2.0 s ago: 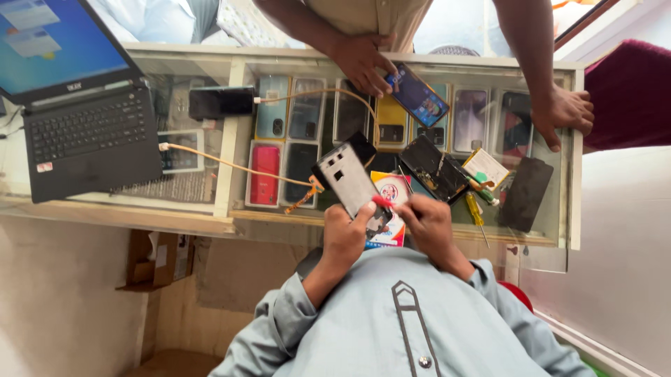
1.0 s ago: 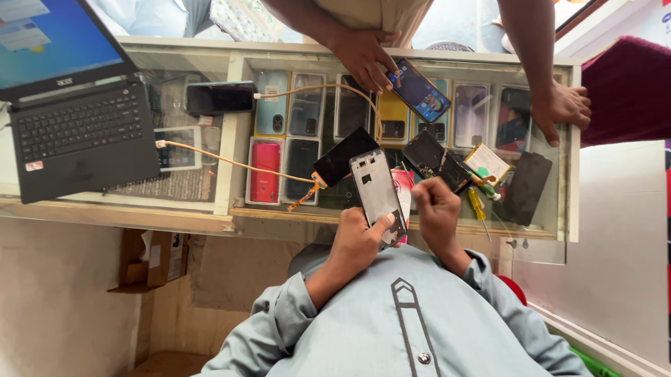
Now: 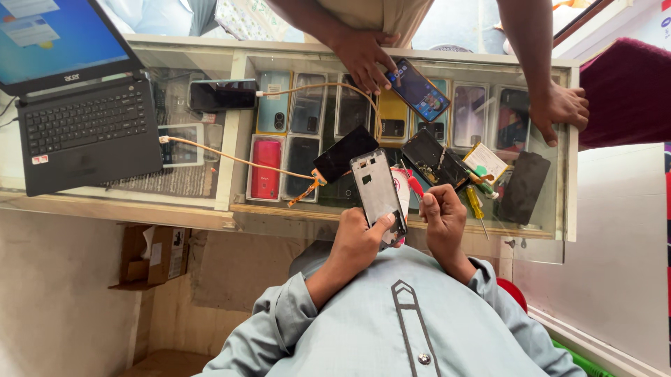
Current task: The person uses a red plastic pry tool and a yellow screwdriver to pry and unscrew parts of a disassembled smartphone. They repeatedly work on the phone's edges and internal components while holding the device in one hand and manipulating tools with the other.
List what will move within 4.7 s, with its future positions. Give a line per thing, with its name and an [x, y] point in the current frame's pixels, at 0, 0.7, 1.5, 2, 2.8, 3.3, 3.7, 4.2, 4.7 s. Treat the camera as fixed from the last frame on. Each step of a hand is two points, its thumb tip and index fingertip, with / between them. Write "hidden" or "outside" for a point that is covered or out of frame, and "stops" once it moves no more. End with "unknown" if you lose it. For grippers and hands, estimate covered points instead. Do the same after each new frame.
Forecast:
silver smartphone mid-frame: [377, 194] [382, 197] [383, 203] [386, 200] [379, 206] [374, 207] [376, 206] [384, 205] [378, 209]
red plastic pry tool: [417, 188] [413, 200] [414, 204] [418, 199] [419, 204] [412, 203] [408, 212] stops
left hand: [390, 215]/[394, 221] [395, 221]/[400, 228] [393, 225]/[397, 233] [397, 225]/[401, 230] [390, 227]/[397, 230] [387, 227]/[394, 229] [388, 229]/[393, 229] [401, 229]/[390, 228] [383, 211]/[384, 201]
right hand: [427, 195]/[426, 201] [419, 206]/[422, 206] [422, 211]/[423, 211] [426, 207]/[427, 209] [413, 212]/[411, 218] [410, 212]/[406, 219] [402, 221]/[401, 225] [408, 220]/[407, 227] [416, 220]/[410, 229]

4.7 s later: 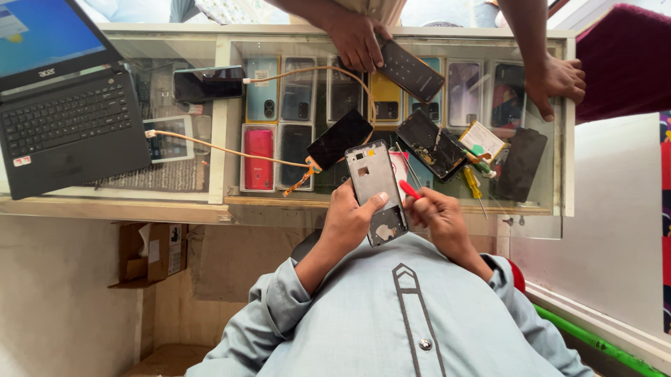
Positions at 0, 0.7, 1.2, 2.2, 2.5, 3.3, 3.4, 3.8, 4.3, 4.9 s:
silver smartphone mid-frame: [376, 193] [378, 201] [380, 195] [387, 195] [381, 205] [380, 217] [380, 217] [378, 218] [365, 218] [371, 237]
red plastic pry tool: [411, 192] [368, 168] [368, 142] [369, 86] [347, 126] [394, 145] [391, 148] [389, 157] [407, 157] [439, 181]
left hand: [382, 194]/[383, 184] [383, 202]/[387, 195] [385, 195]/[388, 190] [392, 197]/[397, 182] [377, 177]/[374, 134] [378, 183]/[385, 165] [377, 183]/[381, 165] [376, 184]/[385, 164] [358, 185]/[370, 163] [375, 203]/[397, 198]
right hand: [416, 201]/[410, 211] [399, 174]/[410, 186] [396, 156]/[408, 169] [407, 157]/[408, 161] [401, 163]/[405, 175] [395, 163]/[414, 184] [397, 164]/[411, 184] [401, 163]/[412, 182] [422, 163]/[422, 175] [442, 192]/[447, 186]

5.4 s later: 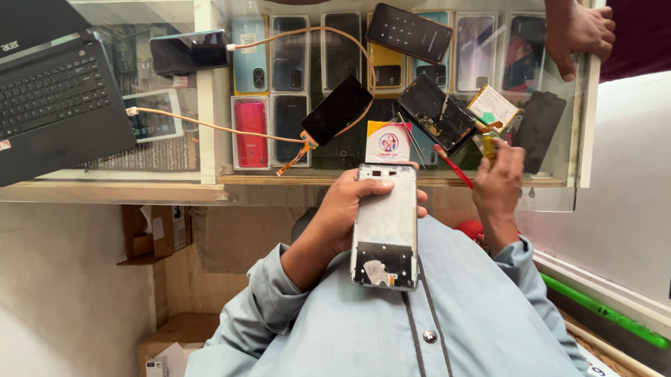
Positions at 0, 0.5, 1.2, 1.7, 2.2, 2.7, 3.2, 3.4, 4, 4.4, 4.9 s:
silver smartphone mid-frame: [386, 226] [392, 268] [386, 233] [389, 232] [391, 228] [396, 227] [396, 231] [396, 234] [401, 234] [398, 238] [384, 249]
yellow screwdriver: [489, 147] [487, 171] hidden hidden hidden hidden hidden hidden hidden hidden [473, 221]
left hand: [387, 185]/[411, 170] [386, 234]/[414, 180] [375, 195]/[390, 171] [383, 196]/[393, 161] [386, 195]/[397, 159] [392, 195]/[406, 157] [392, 197]/[408, 160] [394, 200]/[412, 163] [399, 200]/[417, 164] [391, 197]/[420, 165] [385, 201]/[424, 180]
right hand: [485, 160]/[493, 141] [480, 161]/[485, 169] [446, 204]/[448, 188] [419, 209]/[422, 193] [427, 204]/[426, 189] [427, 198]/[429, 185] [428, 200]/[436, 191] [426, 200]/[434, 193] [429, 200]/[438, 196] [485, 208]/[494, 196] [515, 185]/[506, 171]

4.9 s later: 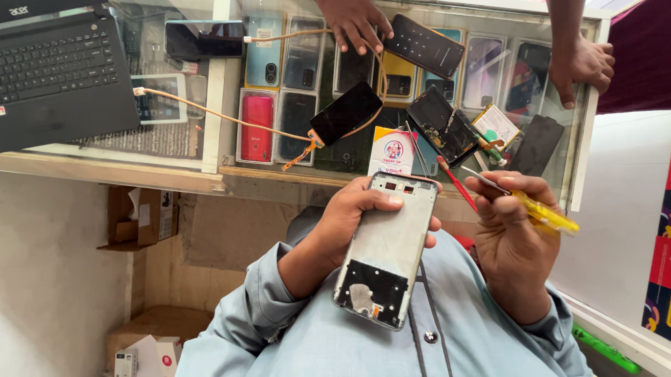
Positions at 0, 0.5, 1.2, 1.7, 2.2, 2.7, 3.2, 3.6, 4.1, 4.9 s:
silver smartphone mid-frame: [388, 249] [390, 262] [391, 260] [392, 253] [388, 250] [379, 245] [381, 217] [384, 213] [379, 216] [379, 215]
yellow screwdriver: [533, 207] [497, 263] [478, 271] [544, 259] [527, 189] [412, 64] [475, 77] [473, 71] [472, 52] [476, 42]
left hand: [395, 203]/[432, 187] [392, 220]/[424, 194] [395, 221]/[422, 199] [394, 211]/[424, 186] [389, 207]/[420, 180] [378, 203]/[407, 173] [383, 174]/[407, 151] [386, 169]/[410, 151] [378, 170]/[403, 149] [380, 169]/[405, 148]
right hand: [517, 200]/[509, 186] [450, 215]/[468, 226] [427, 220]/[464, 241] [525, 228]/[486, 233] [506, 158]/[499, 153] [410, 71]/[413, 56] [470, 79]/[464, 72] [467, 78]/[472, 46] [471, 57]/[467, 45] [470, 47]/[463, 32]

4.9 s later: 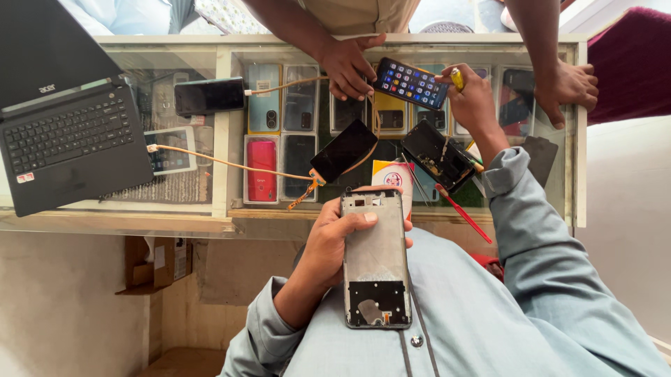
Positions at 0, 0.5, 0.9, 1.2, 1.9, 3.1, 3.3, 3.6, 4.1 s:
silver smartphone mid-frame: [375, 259] [377, 257] [376, 257] [377, 260] [398, 278] [375, 231] [375, 229] [376, 228] [389, 241]
yellow screwdriver: [457, 80] [434, 89] [458, 98] [443, 167] outside [445, 226] [421, 226] [435, 214] [458, 205]
left hand: [372, 217]/[395, 193] [374, 215]/[397, 196] [372, 217]/[396, 196] [374, 220]/[397, 197] [397, 238]/[419, 214] [373, 205]/[386, 203] [375, 206]/[384, 205] [382, 206]/[386, 203] [397, 213]/[402, 213]
right hand: [452, 84]/[444, 72] [434, 93]/[425, 83] [445, 98]/[439, 90] [427, 166]/[420, 161] outside [425, 219]/[424, 209] [409, 215]/[410, 208] [422, 203]/[425, 196] [428, 200]/[430, 196]

